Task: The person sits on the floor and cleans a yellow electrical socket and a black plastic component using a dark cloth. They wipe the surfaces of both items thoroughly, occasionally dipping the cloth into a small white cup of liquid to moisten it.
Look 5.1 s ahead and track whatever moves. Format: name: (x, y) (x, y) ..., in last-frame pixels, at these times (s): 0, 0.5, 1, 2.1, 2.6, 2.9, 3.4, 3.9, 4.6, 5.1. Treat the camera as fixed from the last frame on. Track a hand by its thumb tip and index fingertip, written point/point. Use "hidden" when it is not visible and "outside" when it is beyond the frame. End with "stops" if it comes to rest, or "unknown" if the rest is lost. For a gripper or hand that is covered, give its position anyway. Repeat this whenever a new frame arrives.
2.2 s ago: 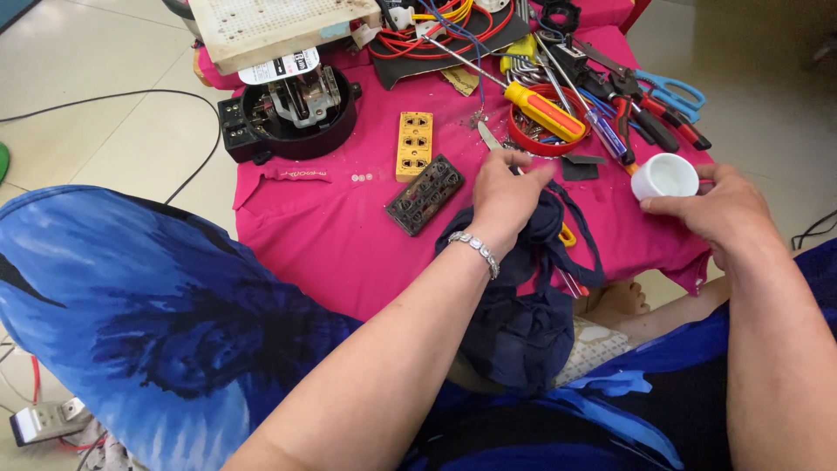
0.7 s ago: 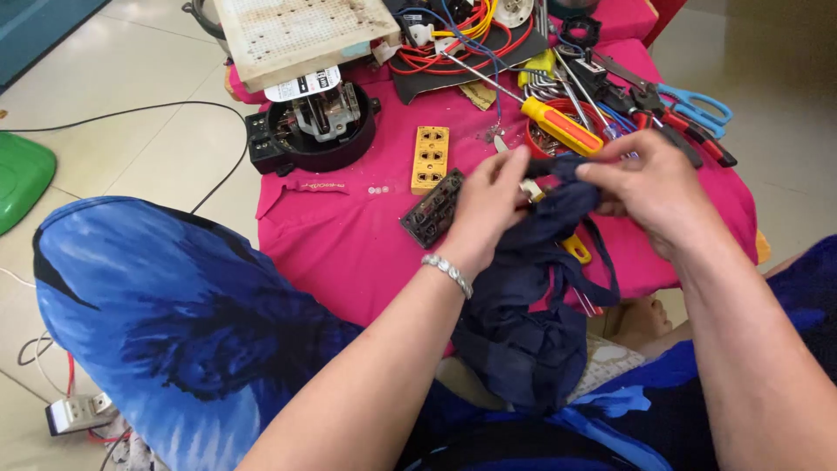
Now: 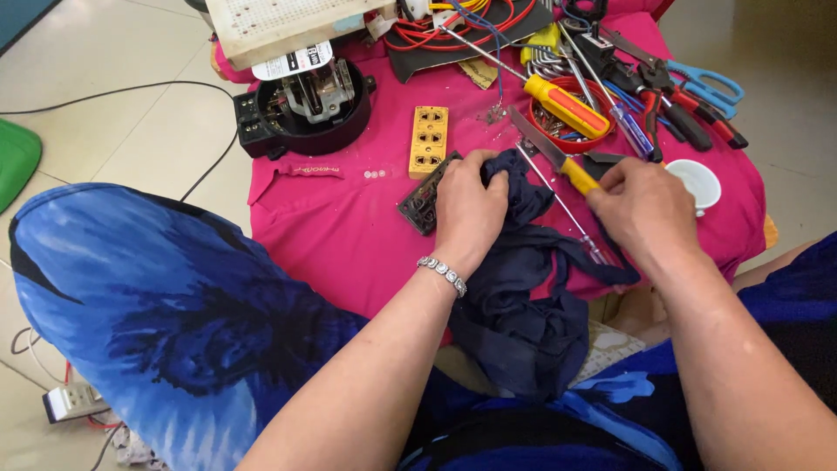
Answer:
black plastic socket component: (425, 198) (425, 198) (425, 198) (425, 198) (425, 198) (425, 198) (425, 198) (444, 187) (435, 183) (426, 173)
yellow-handled knife: (568, 166) (506, 137) stops
left hand: (500, 176)/(494, 157) (509, 171)/(493, 177) (507, 175)/(499, 164) (513, 172)/(520, 152) (519, 165)/(512, 160) (532, 160)/(517, 148) (517, 166)/(507, 157) (460, 189)/(436, 186) (428, 155)/(422, 152) (433, 157)/(417, 135)
right hand: (595, 196)/(608, 197) (599, 197)/(601, 188) (596, 164)/(596, 155) (606, 172)/(601, 160) (534, 166)/(540, 159) (536, 151)/(543, 138) (523, 165)/(525, 151) (508, 179)/(511, 164) (462, 182)/(470, 162) (473, 145)/(477, 135)

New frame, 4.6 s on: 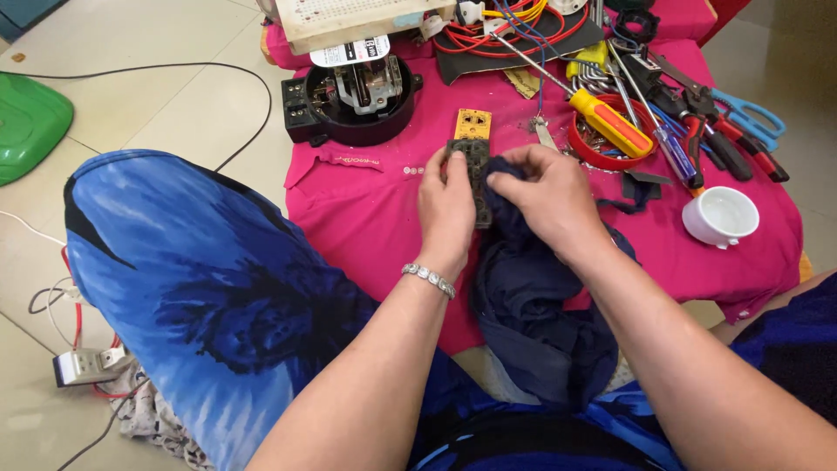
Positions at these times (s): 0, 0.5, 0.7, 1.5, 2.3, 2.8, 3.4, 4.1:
black plastic socket component: (473, 181) (472, 169) (456, 157) (450, 162) (470, 176) (465, 180) (458, 168) (510, 170)
left hand: (461, 153)/(452, 151) (467, 155)/(451, 133) (452, 145)/(436, 124) (431, 145)/(421, 129) (454, 156)/(464, 156) (439, 155)/(454, 159) (439, 150)/(448, 158) (558, 197)/(515, 127)
right hand: (489, 183)/(498, 164) (504, 147)/(508, 137) (491, 172)/(494, 161) (472, 181)/(474, 164) (489, 155)/(495, 143) (481, 163)/(485, 155) (472, 189)/(474, 179) (528, 133)/(535, 134)

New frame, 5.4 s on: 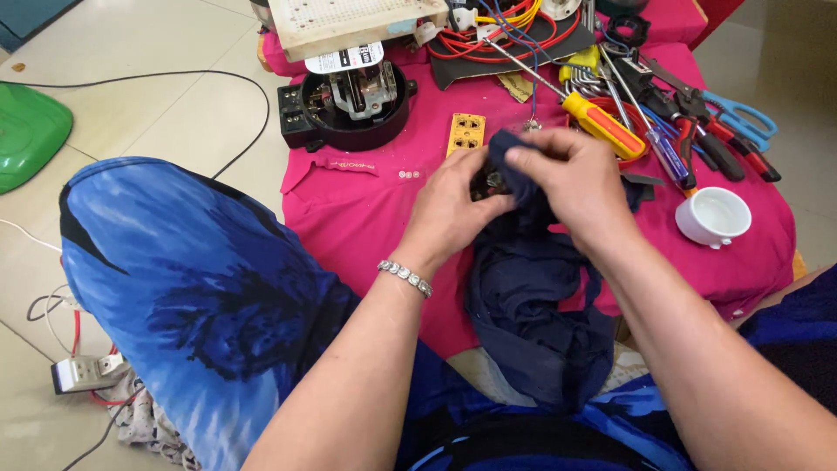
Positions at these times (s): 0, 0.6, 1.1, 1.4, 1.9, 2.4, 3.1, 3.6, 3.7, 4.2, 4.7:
black plastic socket component: (492, 181) (489, 173) (502, 169) (505, 178) (500, 166) (492, 170) (494, 176) (495, 157) (504, 152) (487, 175) (463, 170)
left hand: (513, 208)/(500, 152) (512, 202)/(493, 146) (511, 199)/(502, 142) (500, 202)/(503, 145) (503, 199)/(495, 141) (509, 198)/(490, 143) (512, 203)/(493, 147) (524, 189)/(499, 123) (521, 189)/(504, 126) (456, 141)/(483, 142) (435, 131)/(474, 133)
right hand: (508, 158)/(516, 140) (511, 155)/(516, 147) (534, 150)/(535, 139) (509, 160)/(522, 150) (522, 164)/(517, 139) (511, 161)/(515, 140) (505, 158)/(505, 140) (563, 124)/(566, 108) (547, 120)/(538, 100) (525, 112)/(529, 91) (489, 136)/(492, 125)

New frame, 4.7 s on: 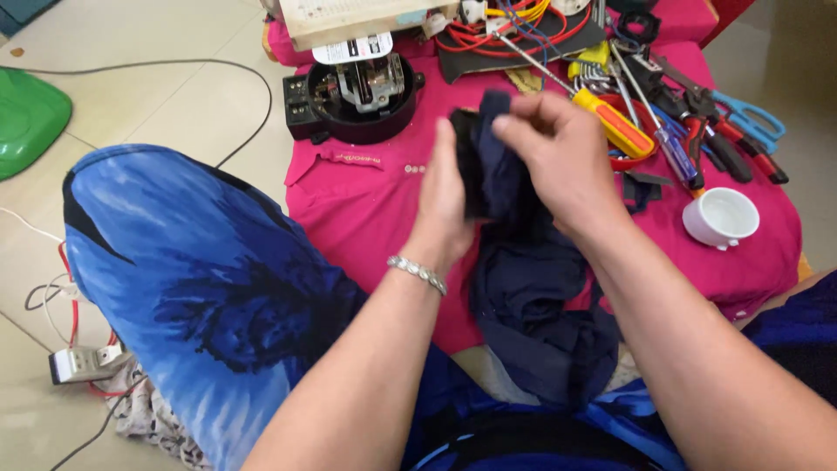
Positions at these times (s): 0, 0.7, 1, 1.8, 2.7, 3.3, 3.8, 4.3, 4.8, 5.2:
dark navy cloth: (536, 277) (528, 315) (540, 295) (525, 301) (519, 311) (525, 303) (535, 289) (538, 286) (539, 287) (539, 280)
black plastic socket component: (468, 164) (450, 163) (472, 172) (454, 160) (443, 159) (464, 171) (473, 192) (500, 187) (464, 173) (468, 173)
left hand: (441, 123)/(480, 126) (419, 126)/(452, 130) (449, 140)/(469, 138) (436, 136)/(440, 132) (427, 140)/(430, 139) (447, 149)/(451, 147) (468, 156)/(469, 149) (503, 172)/(501, 138) (448, 132)/(448, 108) (455, 141)/(464, 155)
right hand: (496, 129)/(499, 118) (462, 213)/(462, 201) (493, 146)/(499, 139) (461, 173)/(466, 158) (451, 190)/(455, 178) (469, 164)/(474, 155) (488, 144)/(488, 144) (504, 144)/(509, 151) (530, 156)/(534, 163) (528, 143)/(530, 113)

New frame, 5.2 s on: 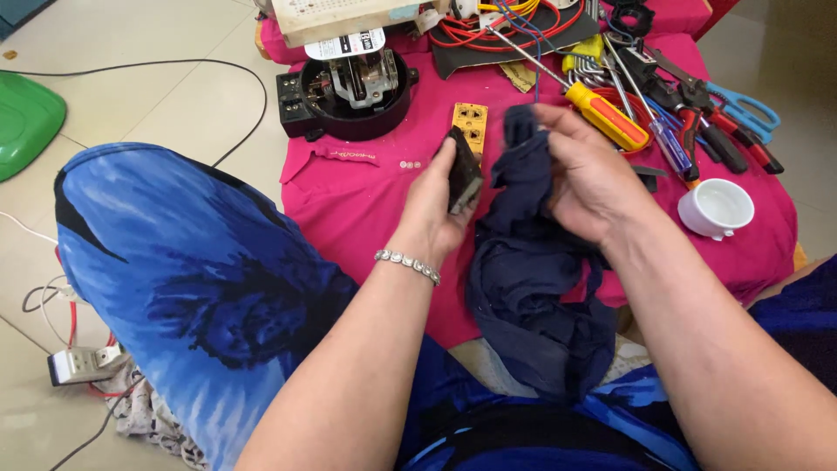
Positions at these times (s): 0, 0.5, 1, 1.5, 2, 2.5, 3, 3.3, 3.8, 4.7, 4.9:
dark navy cloth: (536, 277) (527, 303) (523, 304) (517, 318) (518, 317) (519, 317) (517, 319) (521, 315) (515, 321) (526, 299) (531, 290)
black plastic socket component: (463, 170) (431, 163) (419, 162) (421, 172) (424, 170) (425, 169) (425, 169) (425, 166) (425, 172) (430, 167) (443, 151)
left hand: (450, 138)/(459, 152) (428, 139)/(423, 150) (406, 143)/(402, 155) (410, 155)/(417, 169) (413, 151)/(424, 164) (410, 151)/(420, 164) (410, 156)/(418, 168) (404, 152)/(413, 163) (405, 157)/(418, 166) (404, 157)/(415, 160) (422, 137)/(438, 151)
right hand: (523, 139)/(524, 109) (460, 186)/(459, 161) (450, 201)/(454, 181) (439, 199)/(446, 175) (449, 174)/(455, 161) (443, 195)/(449, 184) (437, 202)/(440, 192) (451, 188)/(455, 175) (440, 207)/(440, 199) (469, 188)/(461, 181) (500, 148)/(490, 134)

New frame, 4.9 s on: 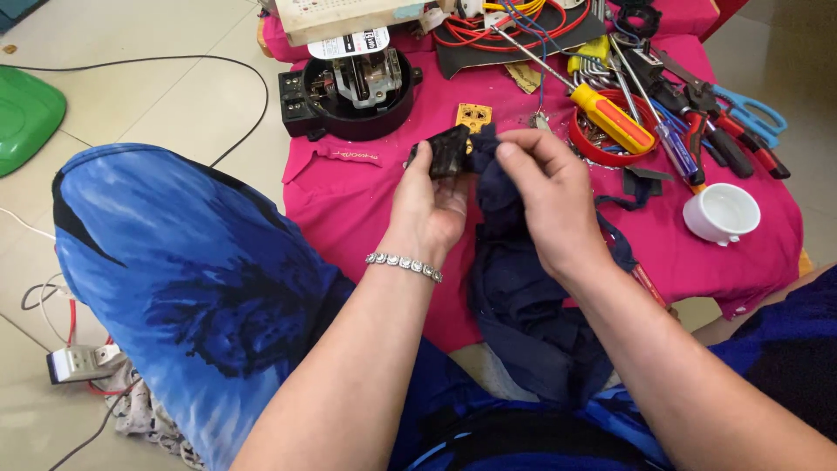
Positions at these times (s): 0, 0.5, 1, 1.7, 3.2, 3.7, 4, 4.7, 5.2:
dark navy cloth: (531, 294) (527, 305) (515, 322) (518, 326) (521, 310) stops
black plastic socket component: (443, 152) (432, 173) (429, 167) (432, 166) (433, 162) (428, 159) (432, 173) (430, 165) (429, 166)
left hand: (422, 138)/(438, 152) (443, 148)/(440, 163) (426, 142)/(420, 169) (427, 148)/(417, 175) (390, 141)/(422, 140) (387, 149)/(417, 147) (399, 153)/(415, 157) (394, 149)/(409, 151) (398, 154)/(416, 155)
right hand: (500, 151)/(491, 137) (469, 148)/(477, 146) (439, 180)/(445, 177) (445, 174)/(453, 173) (462, 175)/(472, 143) (476, 141)/(457, 144) (480, 147)/(475, 154) (472, 147)/(458, 143) (450, 164)/(453, 129)

